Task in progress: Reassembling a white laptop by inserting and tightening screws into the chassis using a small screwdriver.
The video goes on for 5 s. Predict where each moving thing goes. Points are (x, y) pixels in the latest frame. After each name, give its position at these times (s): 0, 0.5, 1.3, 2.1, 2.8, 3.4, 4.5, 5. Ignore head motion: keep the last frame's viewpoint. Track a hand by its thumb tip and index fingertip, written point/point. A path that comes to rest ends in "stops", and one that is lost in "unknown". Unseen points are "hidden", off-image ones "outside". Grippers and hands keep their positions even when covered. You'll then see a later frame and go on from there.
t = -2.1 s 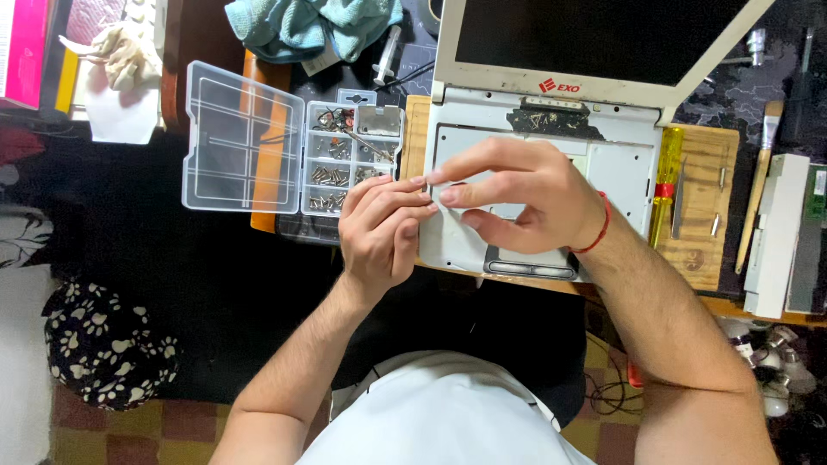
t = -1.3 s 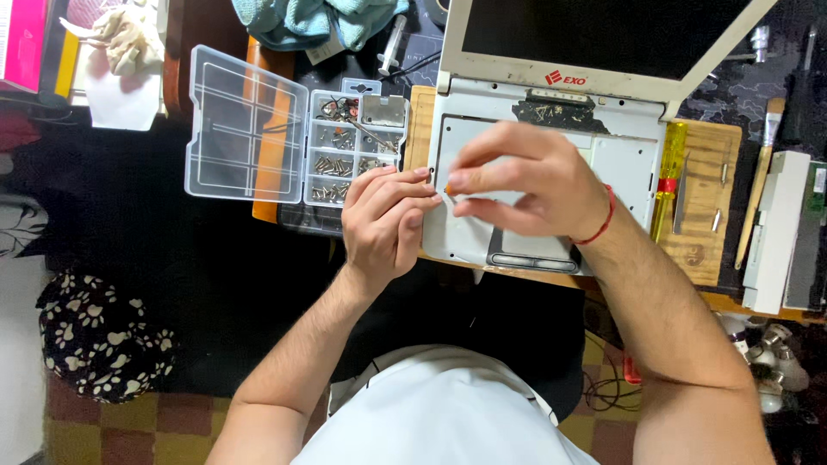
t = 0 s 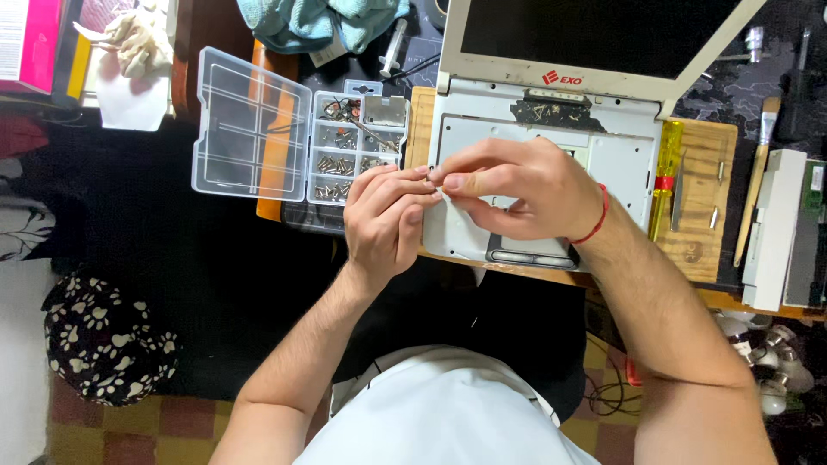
red and orange screwdriver: (447, 187) (451, 184) (486, 135) (494, 125) (526, 116) (549, 121) (529, 130) (512, 140)
tiny silver screw: hidden hidden (461, 159) (465, 157) (483, 162) (483, 161) (474, 162) (475, 161)
left hand: (417, 210)/(442, 201) (416, 211)/(441, 203) (411, 204)/(438, 198) (412, 206)/(439, 198) (466, 174)/(465, 146) (472, 161)/(473, 160) stops
right hand: (454, 196)/(440, 189) (454, 187)/(443, 178) (482, 146)/(488, 114) (489, 134)/(498, 102) (517, 124)/(536, 80) (552, 131)/(568, 87) (515, 153)/(548, 101) (498, 149)/(514, 105)

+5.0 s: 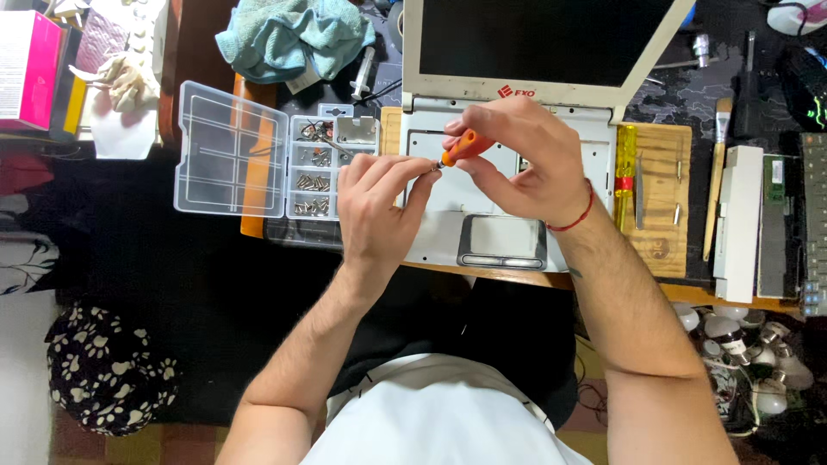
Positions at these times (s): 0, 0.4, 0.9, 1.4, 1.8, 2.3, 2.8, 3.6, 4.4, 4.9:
red and orange screwdriver: (463, 147) (463, 145) (505, 115) (549, 83) (543, 86) (542, 104) (534, 108) (522, 116) (522, 121) (521, 124)
tiny silver screw: (434, 169) (436, 168) (457, 151) (493, 139) (517, 125) (505, 127) (505, 127) hidden hidden hidden
left hand: (433, 169)/(436, 168) (436, 168)/(436, 169) (445, 171)/(436, 162) (497, 181)/(492, 171) (498, 182)/(494, 161) (502, 180)/(497, 155) (501, 180)/(498, 156) stops
right hand: (453, 157)/(459, 116) (457, 160)/(457, 109) (494, 129)/(524, 67) (528, 95)/(568, 24) (527, 103)/(546, 42) (533, 120)/(548, 74) (522, 125)/(537, 79) (520, 126)/(522, 91) (517, 133)/(522, 102) (504, 141)/(509, 126)

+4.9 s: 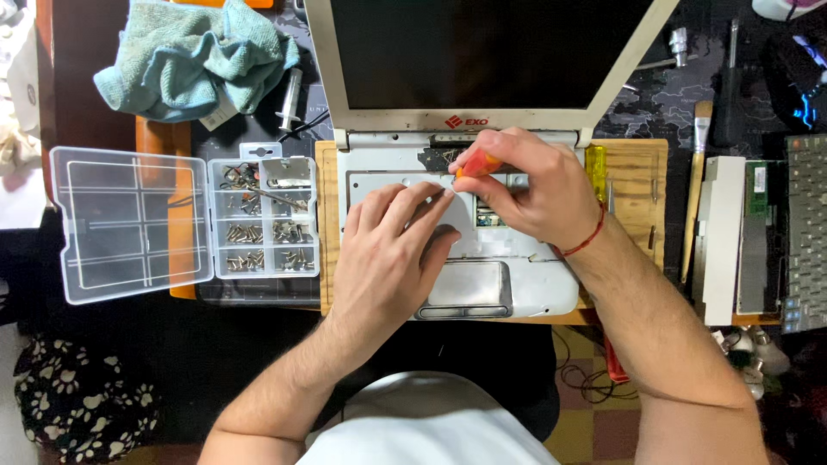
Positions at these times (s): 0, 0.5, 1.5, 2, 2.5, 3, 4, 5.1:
red and orange screwdriver: (474, 164) (467, 161) (464, 177) stops
left hand: (457, 234)/(451, 193) (456, 232)/(450, 194) (457, 234)/(451, 197) (457, 236)/(451, 197) (457, 234)/(450, 199) (445, 224)/(447, 205) stops
right hand: (455, 185)/(461, 166) (457, 178)/(463, 132) (473, 181)/(457, 158) (459, 184)/(466, 165) (461, 185)/(475, 169) (475, 171)/(466, 168) (480, 176)/(472, 171) (477, 170)/(473, 172)

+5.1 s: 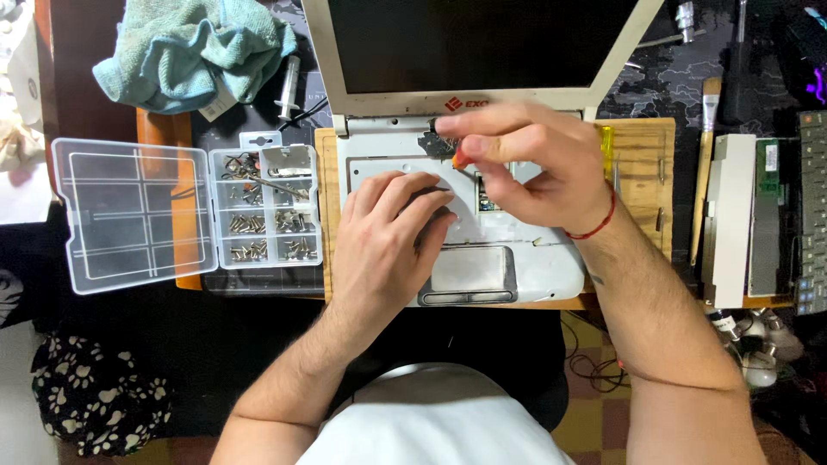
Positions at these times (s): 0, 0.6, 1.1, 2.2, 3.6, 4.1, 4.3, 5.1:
red and orange screwdriver: (463, 156) (463, 154) (462, 158) (465, 158) (467, 149) (472, 160) (484, 162) (462, 174)
left hand: (452, 214)/(449, 196) (453, 213)/(447, 195) (450, 214)/(447, 196) (453, 217)/(449, 198) (449, 215)/(448, 199) (447, 213)/(445, 203) (442, 209)/(441, 207) (257, 282)/(300, 264)
right hand: (476, 152)/(471, 153) (481, 160)/(475, 151) (471, 157)/(473, 158) (470, 156)/(477, 147) (461, 160)/(465, 132) (464, 165)/(476, 149) (471, 170)/(487, 118) (438, 183)/(448, 142)

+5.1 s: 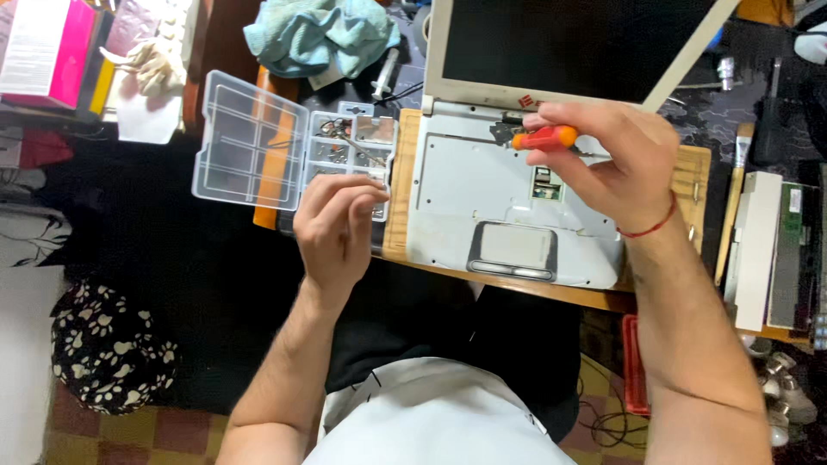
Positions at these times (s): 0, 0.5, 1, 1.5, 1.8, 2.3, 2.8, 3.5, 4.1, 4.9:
red and orange screwdriver: (543, 138) (397, 109) (392, 122) (384, 131) (386, 127) (400, 124) (424, 115) (430, 115) (409, 118) (388, 123)
thin metal bracket: (366, 152) (366, 152) (366, 152) (366, 152) (366, 152) (368, 147) (370, 142) (374, 132) (366, 136) (366, 136)
left hand: (363, 197)/(389, 200) (347, 187)/(367, 187) (348, 178)/(360, 180) (352, 176)/(357, 157) (346, 178)/(346, 148) (342, 151)/(347, 140) (359, 149)/(365, 154) (359, 126)/(364, 129) (349, 165)/(360, 149) (342, 180)/(361, 165)
right hand: (519, 145)/(538, 108) (396, 122)/(388, 90) (389, 135)/(386, 101) (385, 138)/(372, 107) (385, 140)/(376, 108) (396, 137)/(393, 101) (412, 130)/(419, 95) (418, 128)/(427, 94) (401, 134)/(402, 94) (388, 129)/(380, 102)

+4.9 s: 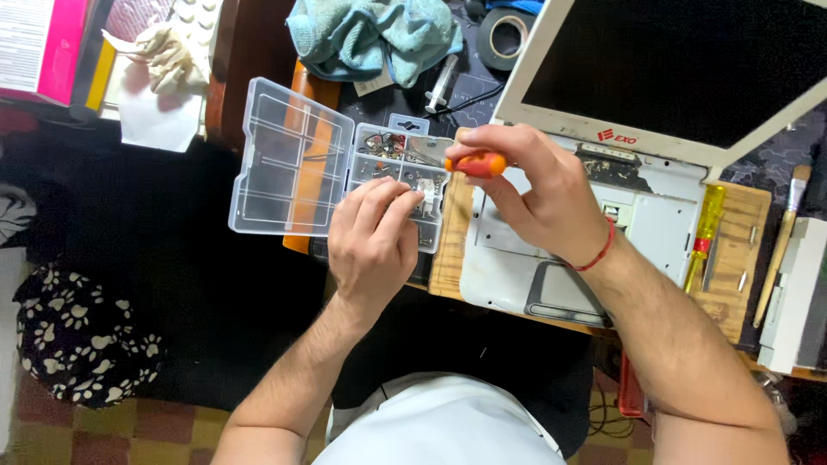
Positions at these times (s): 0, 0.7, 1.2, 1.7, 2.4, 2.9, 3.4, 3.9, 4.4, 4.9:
red and orange screwdriver: (476, 164) (457, 164) (478, 157) (599, 136) (649, 145) (654, 177) (639, 186) (632, 188) (628, 195) (645, 204)
tiny silver screw: hidden hidden hidden (522, 197) (554, 214) (559, 215) (553, 216) (549, 216) stops
left hand: (395, 209)/(419, 195) (395, 208)/(412, 203) (393, 210)/(413, 202) (447, 225)/(449, 204) (552, 222)/(552, 195) (543, 213)/(546, 206) (542, 214)/(538, 209) (541, 213)/(536, 210) (540, 214)/(531, 210) (533, 210)/(525, 209)
right hand: (475, 171)/(469, 140) (457, 174)/(454, 147) (470, 175)/(477, 139) (585, 145)/(605, 105) (643, 151)/(648, 109) (646, 189)/(654, 140) (627, 200)/(635, 152) (616, 201)/(627, 155) (613, 201)/(621, 163) (640, 206)/(637, 182)

